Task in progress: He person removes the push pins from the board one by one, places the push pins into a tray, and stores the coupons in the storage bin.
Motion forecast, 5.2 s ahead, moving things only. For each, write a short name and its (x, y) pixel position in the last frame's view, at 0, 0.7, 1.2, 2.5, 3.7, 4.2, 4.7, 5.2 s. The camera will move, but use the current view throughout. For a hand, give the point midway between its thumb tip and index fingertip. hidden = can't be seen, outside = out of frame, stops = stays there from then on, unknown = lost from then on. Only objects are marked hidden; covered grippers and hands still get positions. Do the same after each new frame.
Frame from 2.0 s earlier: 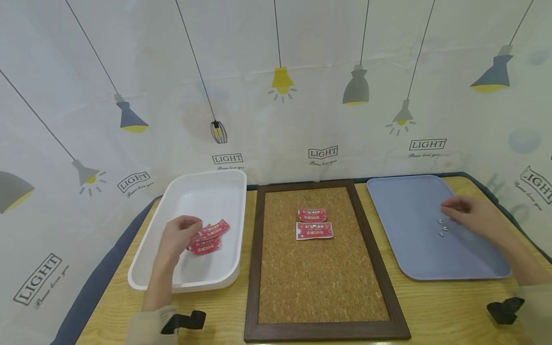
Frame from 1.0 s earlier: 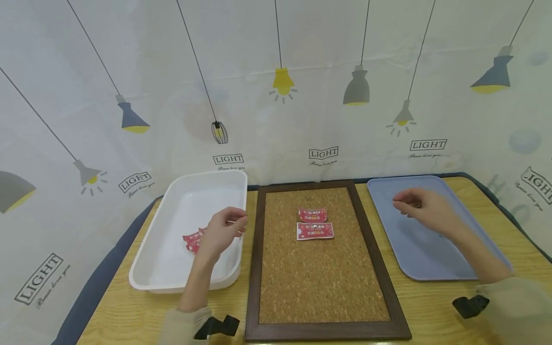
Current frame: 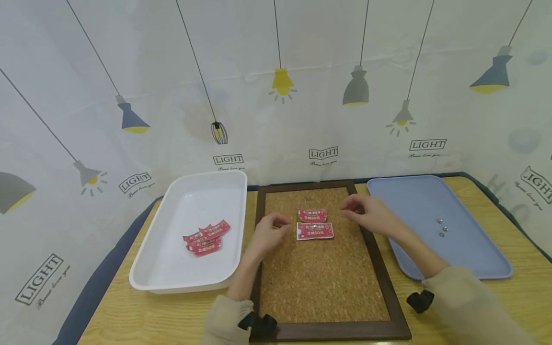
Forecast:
red coupon with white border: (315, 231) (315, 231) (314, 232) (314, 232) (286, 216) (253, 216) (227, 223) (221, 237)
silver push pin: (315, 226) (315, 226) (315, 227) (315, 226) (350, 208) (385, 203) (414, 201) (432, 210)
left hand: (290, 222) (297, 221) (298, 222) (299, 223) (269, 210) (237, 212) (213, 220) (208, 233)
right hand: (339, 210) (316, 220) (314, 222) (313, 222) (347, 205) (379, 202) (408, 200) (423, 207)

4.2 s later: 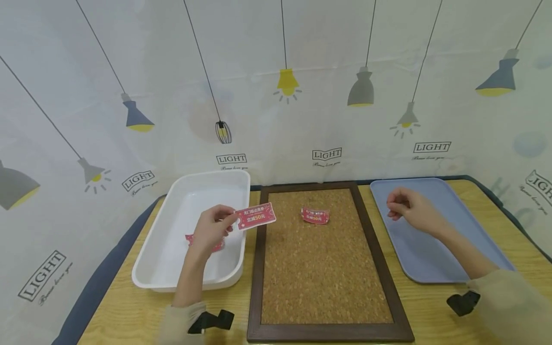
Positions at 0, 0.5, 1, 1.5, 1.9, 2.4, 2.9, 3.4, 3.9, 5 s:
red coupon with white border: (256, 216) (230, 223) (223, 237) (221, 244) stops
silver push pin: (389, 205) (418, 203) (436, 212) (436, 224) stops
left hand: (240, 212) (216, 219) (210, 232) (208, 240) (208, 243) (204, 236) (213, 226) (235, 219) (260, 215) (291, 212)
right hand: (383, 203) (412, 202) (427, 209) (429, 221) (429, 224) (433, 218) (428, 210) (411, 205) (391, 202) (339, 203)

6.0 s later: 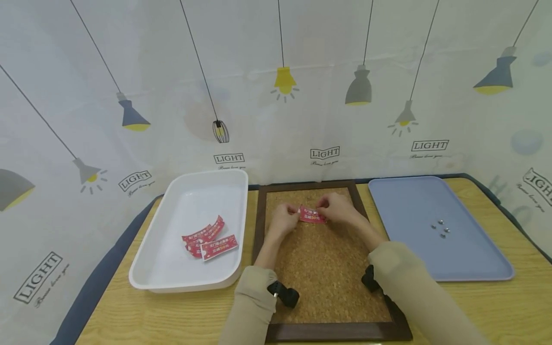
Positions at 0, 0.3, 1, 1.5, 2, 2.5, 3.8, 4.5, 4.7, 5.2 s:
red coupon: (312, 216) (312, 216) (310, 216) (310, 216) (311, 215) (309, 210) (244, 211) (221, 235) (220, 239) (215, 249)
silver push pin: (314, 213) (314, 212) (314, 212) (314, 212) (313, 210) (327, 201) (368, 203) (413, 211) (418, 218) (422, 226)
left hand: (299, 211) (298, 212) (298, 212) (298, 212) (297, 213) (293, 208) (232, 212) (211, 232) (209, 237) (206, 247)
right hand: (316, 207) (315, 208) (313, 210) (314, 210) (313, 208) (326, 200) (364, 202) (406, 211) (412, 217) (415, 223)

